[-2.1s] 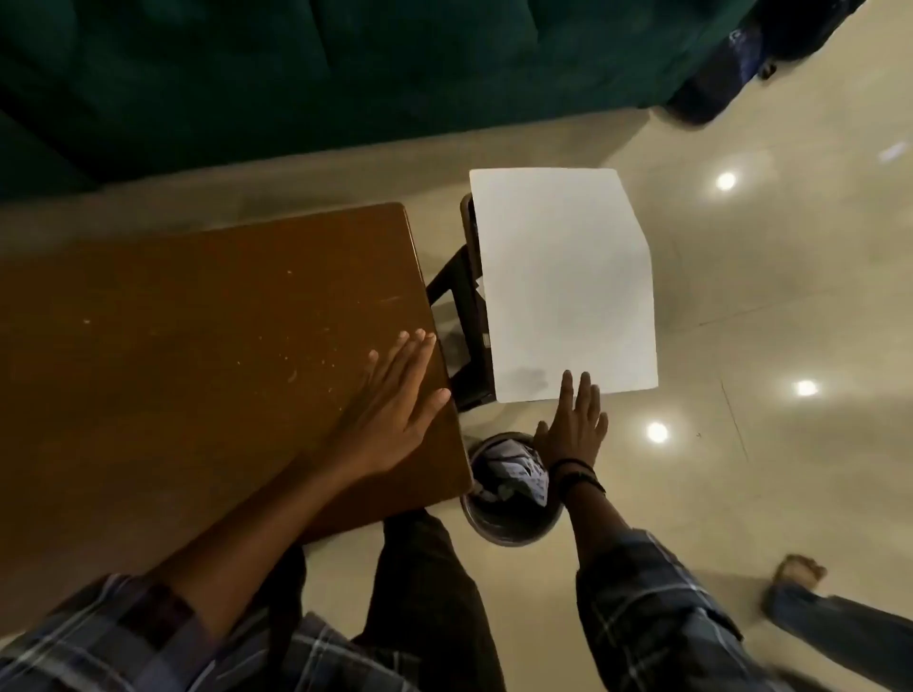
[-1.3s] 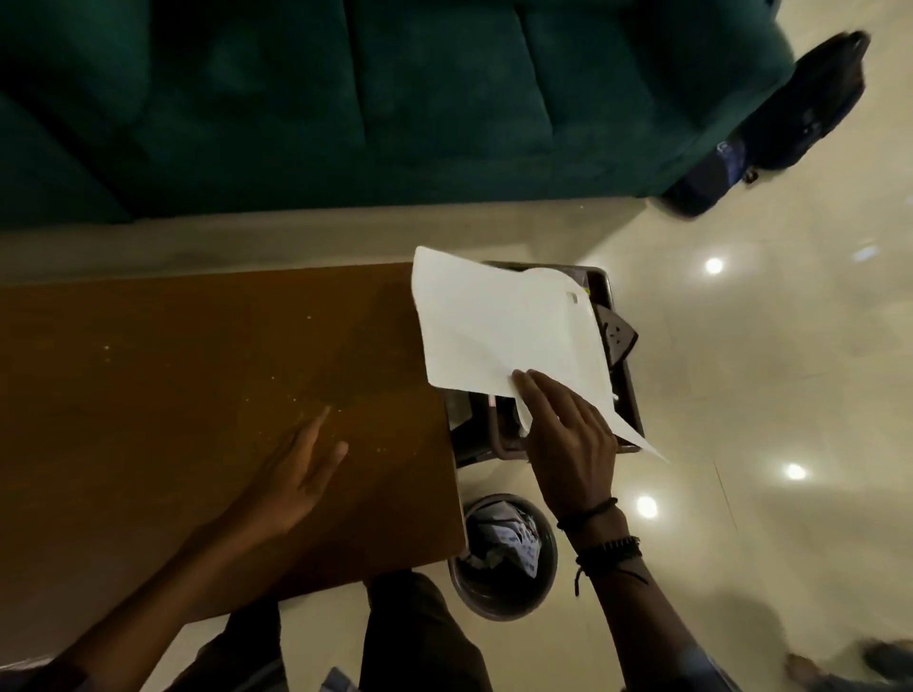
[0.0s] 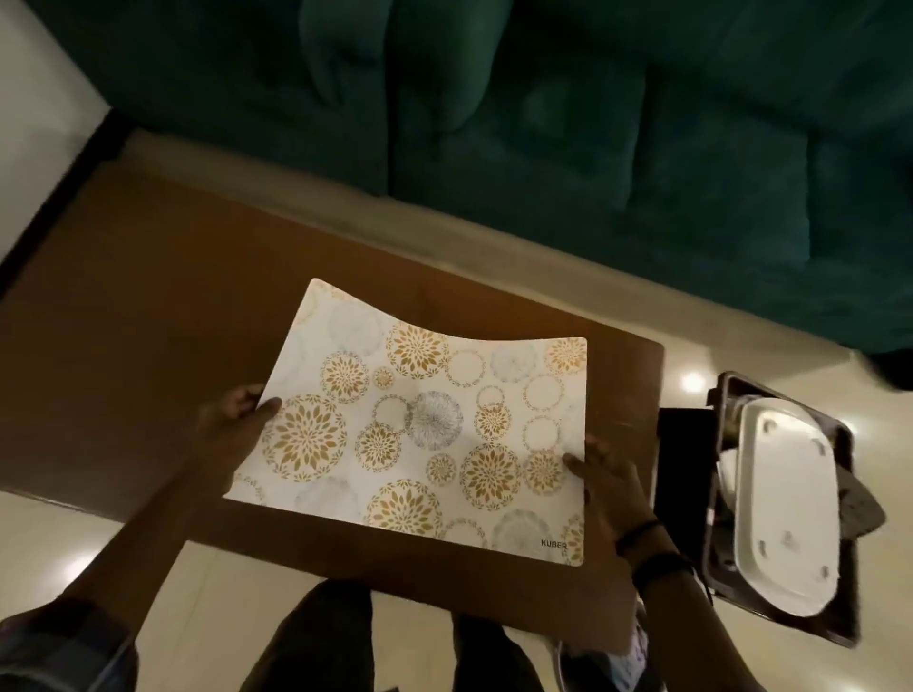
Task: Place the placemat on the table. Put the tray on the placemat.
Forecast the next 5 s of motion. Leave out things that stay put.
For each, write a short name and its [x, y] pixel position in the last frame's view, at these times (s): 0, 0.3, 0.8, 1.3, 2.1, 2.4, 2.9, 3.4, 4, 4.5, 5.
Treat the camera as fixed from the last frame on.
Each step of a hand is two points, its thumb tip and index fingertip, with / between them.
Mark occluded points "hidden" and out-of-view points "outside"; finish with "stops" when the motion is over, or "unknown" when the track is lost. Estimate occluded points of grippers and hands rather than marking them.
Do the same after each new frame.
floral placemat: [424, 428] [384, 421] [376, 419] [376, 411] [360, 396] stops
leaf-patterned serving tray: [787, 507] [787, 507] [787, 507] [787, 507] [787, 507] [787, 507] [793, 498] [779, 495] [708, 473] [496, 493] [437, 466]
left hand: [278, 403]/[272, 391] [240, 404]/[232, 397] [262, 439]/[242, 396] [289, 476]/[279, 432] [445, 502]/[437, 454] [573, 520]/[561, 471] [705, 553]/[690, 505] [700, 554]/[683, 502] [639, 472]/[597, 448] [443, 444]/[456, 426] [333, 436]/[334, 430]
right hand: [554, 450]/[559, 440] [505, 466]/[510, 453] [450, 489]/[483, 447] [449, 509]/[464, 464] [511, 523]/[557, 479] [629, 546]/[684, 524] [774, 579]/[805, 605] [816, 590]/[803, 582] [879, 612]/[838, 602] [658, 523]/[634, 516] [552, 497]/[548, 487]

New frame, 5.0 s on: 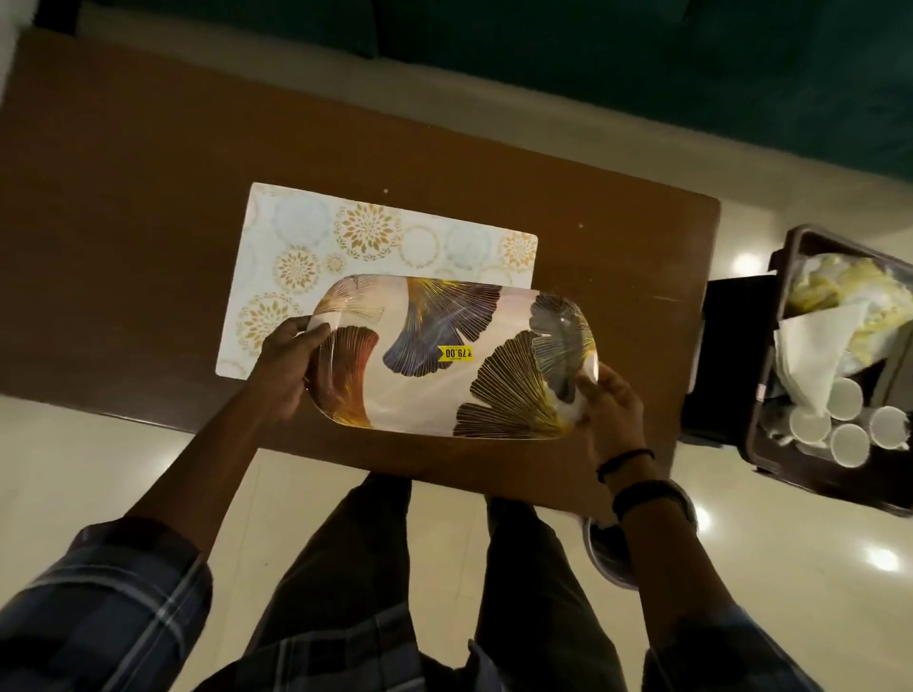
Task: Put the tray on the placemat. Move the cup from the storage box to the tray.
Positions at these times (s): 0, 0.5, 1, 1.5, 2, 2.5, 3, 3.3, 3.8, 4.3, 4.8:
leaf-patterned serving tray: [452, 357] [392, 315] [394, 314] [393, 311] [371, 304] stops
brown storage box: [842, 371] [842, 371] [842, 371] [842, 371] [842, 371] [842, 371] [809, 362] [811, 364] [836, 337] [646, 311] [616, 317]
white cup: [809, 424] [809, 424] [809, 424] [809, 424] [809, 424] [809, 424] [791, 420] [787, 418] [771, 400] [612, 385] [579, 390]
white cup: [843, 399] [843, 399] [843, 399] [843, 399] [843, 399] [843, 399] [840, 399] [835, 397] [830, 379] [647, 350] [611, 355]
white cup: [849, 445] [849, 445] [849, 445] [849, 445] [849, 445] [849, 445] [847, 446] [843, 443] [830, 432] [664, 399] [629, 403]
white cup: [887, 427] [887, 427] [887, 427] [887, 427] [887, 427] [887, 427] [888, 427] [883, 426] [882, 418] [704, 372] [667, 374]
smiley metal napkin holder: [899, 378] [899, 378] [899, 378] [899, 378] [899, 378] [899, 378] outside outside outside [745, 302] [704, 303]
folded white tissues: [813, 350] [813, 350] [813, 350] [813, 350] [813, 350] [813, 350] [795, 343] [790, 343] [793, 314] [598, 298] [566, 307]
left hand: [324, 325]/[327, 319] [264, 299]/[256, 262] [276, 299]/[262, 262] [288, 295]/[268, 264] [496, 333]/[481, 282] [706, 418]/[697, 359] [775, 437]/[742, 406] [760, 426]/[745, 404] [716, 402]/[693, 364] [575, 401]/[567, 377] [540, 405]/[524, 376]
right hand: [575, 378]/[571, 368] [490, 330]/[491, 332] [485, 329]/[495, 330] [487, 328]/[508, 320] [596, 362]/[644, 357] [813, 472]/[833, 503] [880, 496]/[876, 493] [879, 504]/[879, 471] [856, 495]/[873, 461] [716, 452]/[723, 417] [682, 449]/[692, 420]

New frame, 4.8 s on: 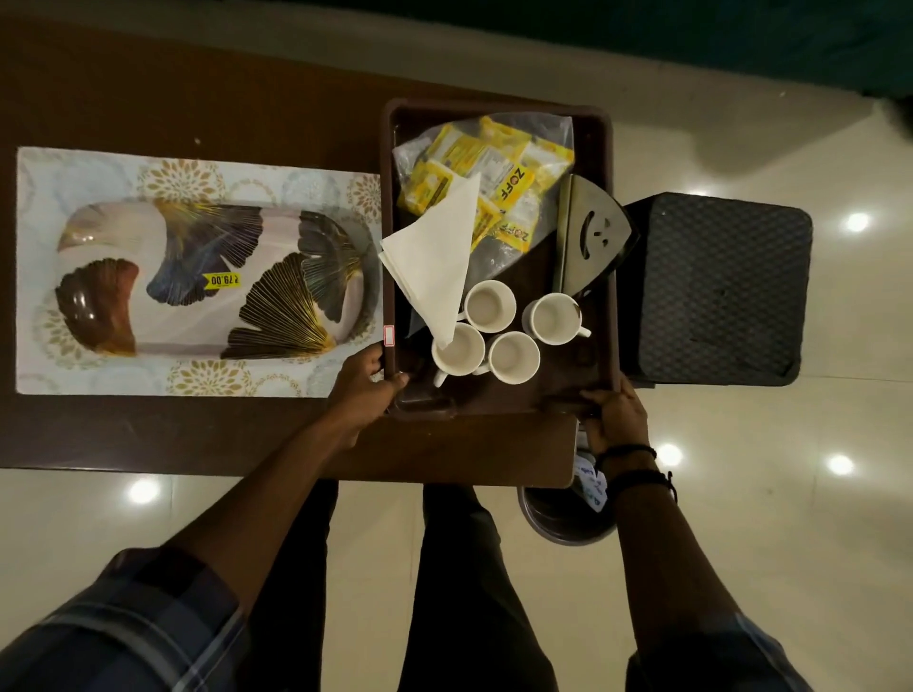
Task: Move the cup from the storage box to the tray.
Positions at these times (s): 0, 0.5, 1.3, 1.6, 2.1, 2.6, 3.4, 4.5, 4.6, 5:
white cup: [458, 350] [458, 351] [460, 350] [442, 362] [380, 330] [228, 328] [172, 311] [178, 320] stops
white cup: [489, 305] [490, 306] [486, 310] [483, 309] [506, 308] [349, 295] [239, 317] stops
left hand: [407, 374]/[391, 343] [422, 368]/[409, 328] [454, 379]/[436, 324] [442, 389]/[423, 335] [390, 360]/[360, 305] [247, 359]/[193, 312] [200, 334]/[150, 300] [360, 359]/[335, 294] [405, 366]/[389, 305] [523, 388]/[514, 316]
right hand: [580, 398]/[590, 365] [534, 347]/[576, 318] [488, 345]/[477, 285] [471, 343]/[473, 283] [490, 328]/[502, 281] [323, 324]/[335, 268] [250, 347]/[230, 295] [426, 335]/[443, 272] [472, 336]/[491, 273] [533, 344]/[560, 285]

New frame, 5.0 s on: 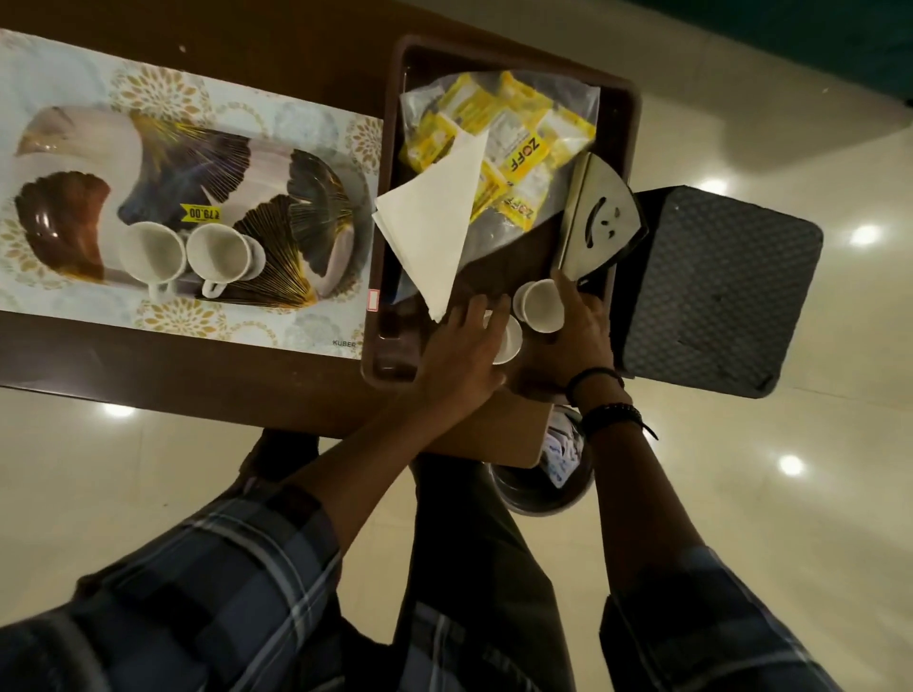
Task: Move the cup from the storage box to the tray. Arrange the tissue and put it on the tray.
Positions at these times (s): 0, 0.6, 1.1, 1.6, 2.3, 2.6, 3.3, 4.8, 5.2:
white cup: [505, 338] [443, 320] [179, 234] [137, 148] [157, 186] [144, 184] stops
white cup: [541, 305] [523, 295] [274, 205] [223, 173] [213, 191] stops
smiley metal napkin holder: [601, 218] [601, 218] [601, 218] [601, 218] [601, 218] [601, 218] [601, 218] [458, 236] [230, 240]
left hand: [504, 372]/[505, 297] [455, 350]/[433, 274] [198, 272]/[164, 196] [140, 195]/[149, 121] [148, 236]/[154, 135] [150, 213]/[149, 123] [330, 279]/[335, 217] [352, 288]/[316, 201] [244, 264]/[223, 214]
right hand: [521, 329]/[558, 271] [496, 311]/[529, 264] [241, 240]/[276, 168] [236, 197]/[213, 136] [251, 208]/[192, 135] [286, 230]/[251, 151] [437, 269]/[483, 246] [468, 273]/[494, 250] [286, 256]/[281, 198]

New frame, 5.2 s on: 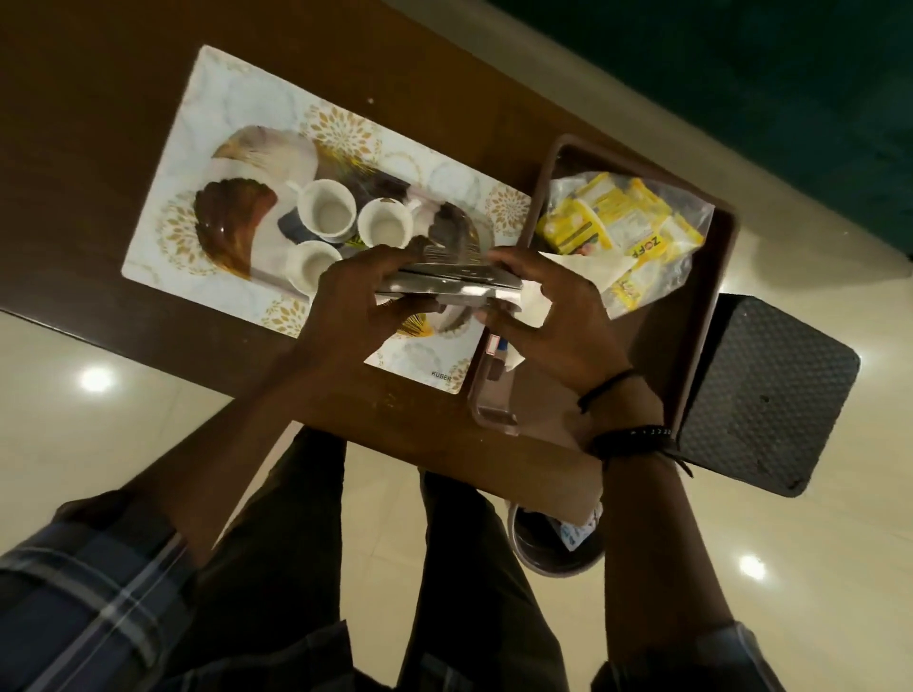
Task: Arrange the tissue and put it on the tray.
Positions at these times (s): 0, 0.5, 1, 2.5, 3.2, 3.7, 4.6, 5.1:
smiley metal napkin holder: [449, 282] [320, 107] [276, 105] [224, 145] stops
folded white tissues: [578, 274] [578, 274] [578, 274] [554, 303] outside outside hidden hidden
left hand: [439, 301]/[426, 255] [313, 207]/[271, 151] [308, 212]/[277, 160] [384, 309]/[383, 261] unknown
right hand: [485, 303]/[490, 255] [396, 158]/[402, 121] [351, 175]/[358, 142] [542, 319]/[541, 323] unknown

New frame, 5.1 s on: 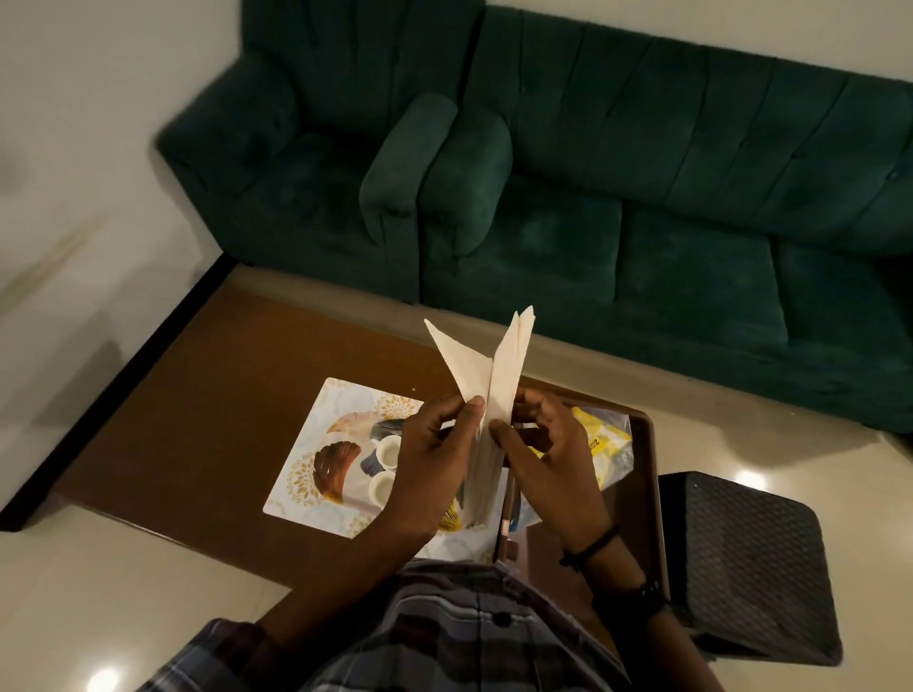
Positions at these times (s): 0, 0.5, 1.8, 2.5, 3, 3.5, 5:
folded white tissues: [488, 385] [484, 381] [477, 390] [479, 427] [488, 405] [484, 427] [485, 427]
left hand: [479, 401]/[490, 400] [485, 411]/[478, 391] [475, 425]/[478, 408] [465, 432]/[421, 387] [470, 417]/[480, 419] [468, 421]/[480, 421] [463, 432]/[477, 425]
right hand: [494, 423]/[502, 395] [496, 427]/[489, 408] [484, 446]/[496, 405] [515, 441]/[521, 413] [476, 458]/[477, 419] [509, 435]/[537, 396] [498, 439]/[516, 398]

